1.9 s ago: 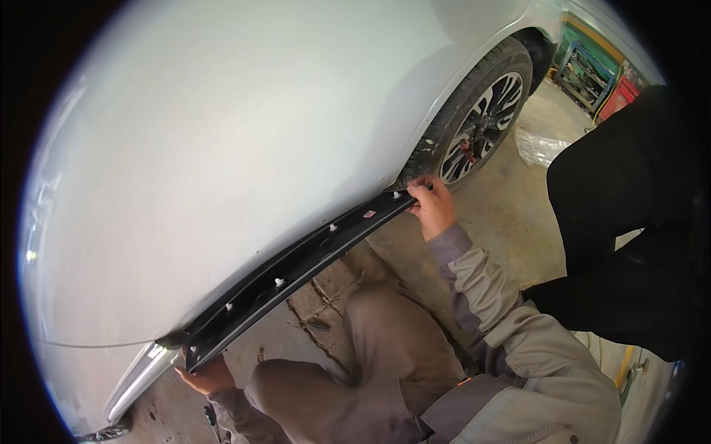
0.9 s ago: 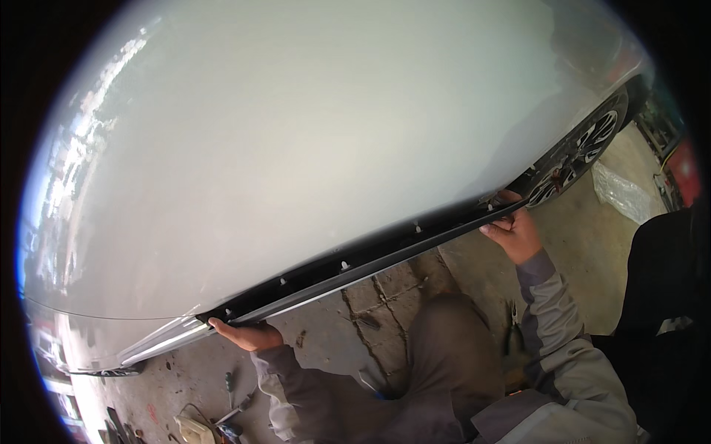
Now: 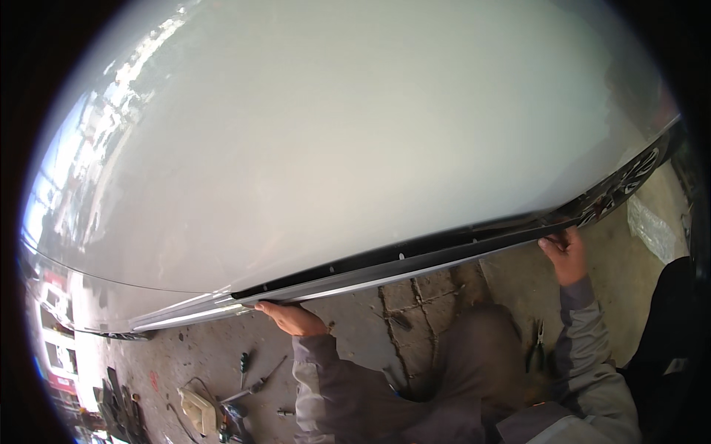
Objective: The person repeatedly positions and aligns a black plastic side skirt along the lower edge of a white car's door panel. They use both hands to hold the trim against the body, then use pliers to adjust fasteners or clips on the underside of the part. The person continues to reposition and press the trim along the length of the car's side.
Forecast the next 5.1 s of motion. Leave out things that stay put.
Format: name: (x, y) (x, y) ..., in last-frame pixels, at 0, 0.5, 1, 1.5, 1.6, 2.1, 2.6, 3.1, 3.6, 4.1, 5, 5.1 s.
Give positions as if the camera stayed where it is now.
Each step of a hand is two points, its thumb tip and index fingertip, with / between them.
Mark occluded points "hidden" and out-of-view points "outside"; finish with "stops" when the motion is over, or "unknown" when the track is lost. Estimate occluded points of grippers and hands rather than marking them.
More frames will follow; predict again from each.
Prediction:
black and silver side skirt trim: (402, 266) (409, 279) (407, 273) (411, 267) (409, 267) (408, 266) (411, 262) (401, 270) (409, 265) stops
left hand: (254, 305)/(258, 289) (257, 309)/(259, 294) (256, 305)/(257, 287) (260, 297)/(263, 275) (260, 298)/(263, 276) (257, 305)/(259, 279) (264, 296)/(251, 284) (264, 287)/(268, 263) (275, 306)/(272, 281) (283, 306)/(282, 286) (279, 301)/(276, 281) (279, 303)/(276, 284)
right hand: (543, 242)/(550, 217) (547, 264)/(555, 241) (542, 254)/(550, 226) (546, 254)/(557, 214) (546, 258)/(558, 217) (546, 260)/(557, 217) (543, 258)/(555, 213) (529, 242)/(551, 209) (480, 263)/(488, 239) (480, 269)/(487, 245) (479, 262)/(488, 240) (479, 261)/(486, 239)

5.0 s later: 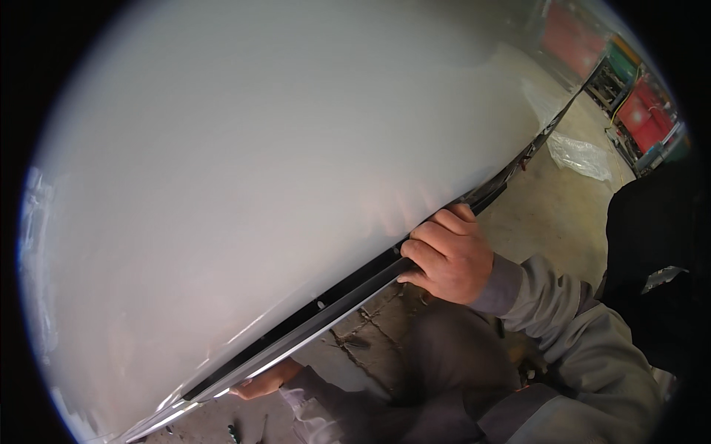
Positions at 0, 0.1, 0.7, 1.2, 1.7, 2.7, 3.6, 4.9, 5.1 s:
black and silver side skirt trim: (339, 305) (337, 305) (337, 317) (364, 382) (349, 430) (353, 341) (342, 307) stops
left hand: (228, 385)/(217, 363) (229, 384)/(218, 365) (229, 404)/(213, 379) outside/(231, 430) outside (226, 415)/(221, 388) (216, 384)/(215, 361) (208, 384)/(206, 358) (207, 383)/(206, 356)
right hand: (412, 278)/(414, 256) (411, 278)/(411, 255) (385, 317)/(395, 320) (422, 408)/(426, 395) (398, 405)/(401, 395) (513, 213)/(471, 222) (502, 175)/(466, 191) (417, 260)/(397, 249) (413, 261)/(397, 249)

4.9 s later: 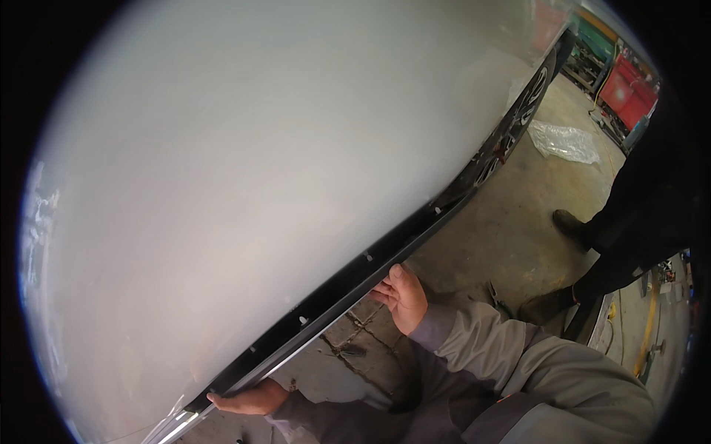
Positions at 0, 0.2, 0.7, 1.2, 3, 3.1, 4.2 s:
black and silver side skirt trim: (325, 313) (323, 311) (321, 316) (323, 315) (349, 420) (349, 421) (363, 437)
left hand: (207, 396)/(205, 372) (206, 395)/(204, 370) (209, 394)/(202, 369) (210, 397)/(206, 370) outside outside outside
right hand: (391, 265)/(375, 257) (387, 267)/(375, 256) (357, 293)/(353, 274) (366, 291)/(347, 284) outside/(424, 434) (425, 443)/(425, 429) (410, 426)/(423, 419)

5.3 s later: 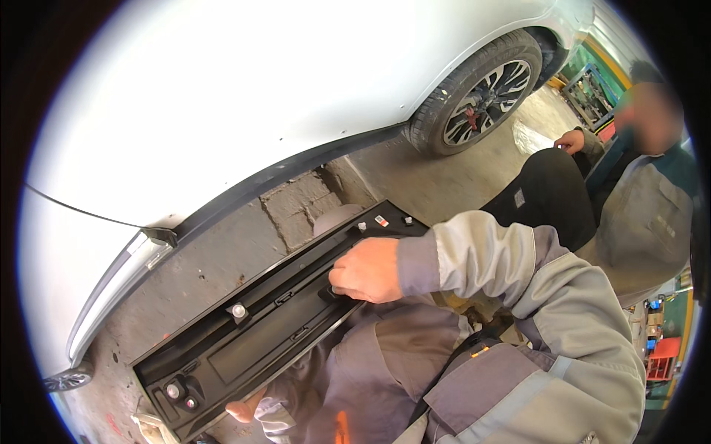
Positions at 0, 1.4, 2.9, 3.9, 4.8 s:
black and silver side skirt trim: (287, 309) (299, 174) (280, 178) (282, 168) (285, 164)
left hand: (226, 411)/(201, 381) (178, 233)/(182, 223) (191, 222)/(181, 240) (195, 215)/(185, 240) (203, 205)/(191, 232)
right hand: (342, 295)/(347, 284) (443, 111)/(417, 120) (442, 115)/(418, 123) (429, 109)/(419, 122) (434, 107)/(420, 122)

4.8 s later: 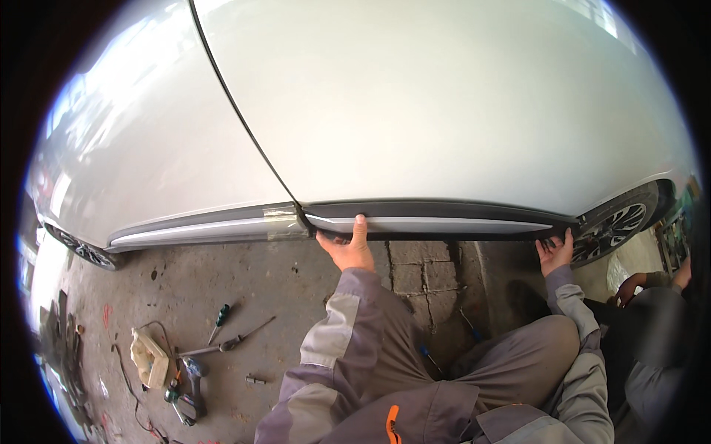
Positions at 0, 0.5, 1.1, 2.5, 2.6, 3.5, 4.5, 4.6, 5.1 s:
black and silver side skirt trim: (442, 221) (444, 221) (466, 245) (445, 278) (436, 282) (380, 303) (361, 285) (364, 279) (440, 269)
left hand: (360, 216)/(323, 230) (345, 216)/(315, 229) (303, 243)/(321, 222) (313, 321)/(319, 267) (294, 332)/(302, 273) (223, 356)/(217, 302) (194, 330)/(184, 267) (194, 318)/(188, 264) (262, 272)/(268, 237)
right hand: (569, 227)/(552, 235) (565, 228)/(556, 232) (572, 253)/(554, 245) (570, 263)/(552, 250) (567, 260)/(546, 249) (587, 277)/(567, 274) (583, 267)/(571, 268) (578, 267)/(566, 268) (574, 260)/(541, 256)

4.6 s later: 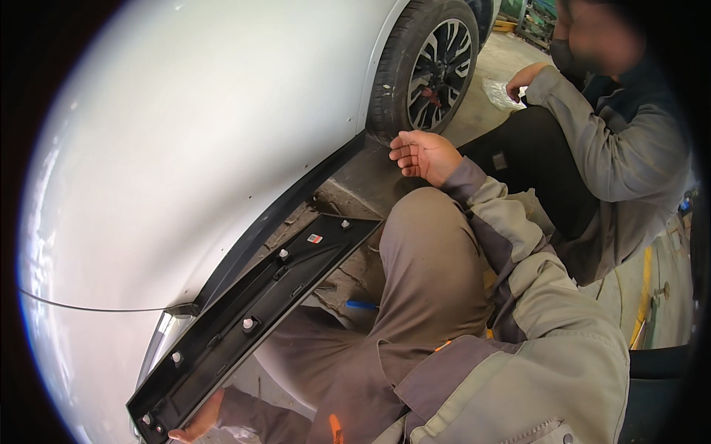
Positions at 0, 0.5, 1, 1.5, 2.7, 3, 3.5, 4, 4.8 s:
black and silver side skirt trim: (239, 317) (263, 269) (276, 235) (269, 286) (375, 172) (354, 190) (356, 196) (248, 147) (269, 255)
left hand: (169, 428)/(145, 402) (179, 372)/(169, 348) (201, 334)/(193, 307) (212, 400)/(183, 383) (247, 289)/(239, 289) (219, 291)/(236, 281) (229, 284)/(246, 275) (365, 249)/(262, 230) (200, 327)/(203, 298)
right hand: (404, 134)/(394, 146) (400, 130)/(373, 155) (411, 126)/(384, 135) (389, 162)/(378, 175) (514, 70)/(481, 45) (503, 78)/(479, 64) (481, 103)/(458, 92) outside (368, 146)/(370, 116)

